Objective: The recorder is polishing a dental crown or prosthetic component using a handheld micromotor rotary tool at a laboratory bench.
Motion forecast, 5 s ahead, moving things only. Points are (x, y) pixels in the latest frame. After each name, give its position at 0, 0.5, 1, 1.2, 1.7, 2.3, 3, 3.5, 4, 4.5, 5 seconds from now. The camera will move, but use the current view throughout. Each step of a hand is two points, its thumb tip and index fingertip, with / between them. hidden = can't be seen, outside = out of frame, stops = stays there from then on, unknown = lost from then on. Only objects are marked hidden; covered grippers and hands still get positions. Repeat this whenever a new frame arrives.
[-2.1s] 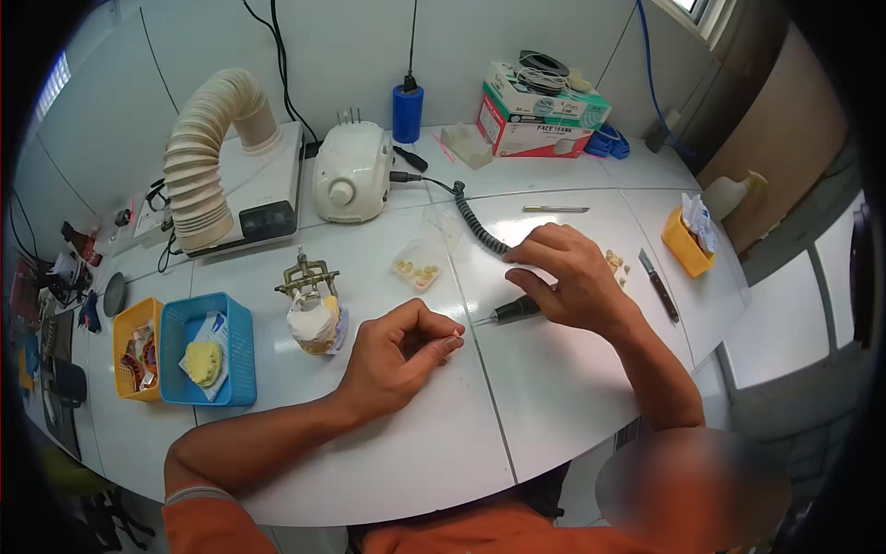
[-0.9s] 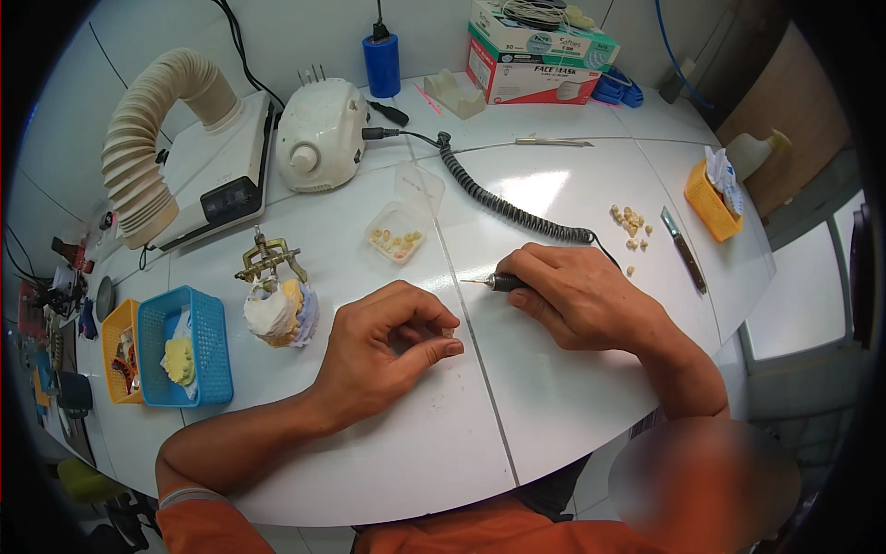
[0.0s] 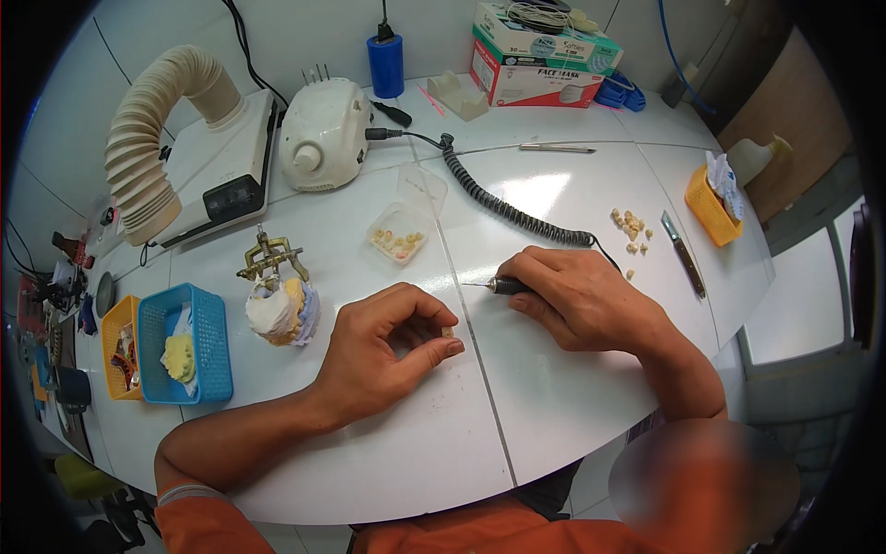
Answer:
black micromotor handpiece: (508, 285) (508, 285) (508, 308) (504, 319) (498, 325) (499, 326) (490, 329) stops
right hand: (513, 303)/(515, 285) (512, 302)/(517, 284) (501, 324)/(523, 305) (499, 335)/(519, 316) (495, 340)/(515, 324) (503, 338)/(512, 325) (488, 345)/(512, 328) stops

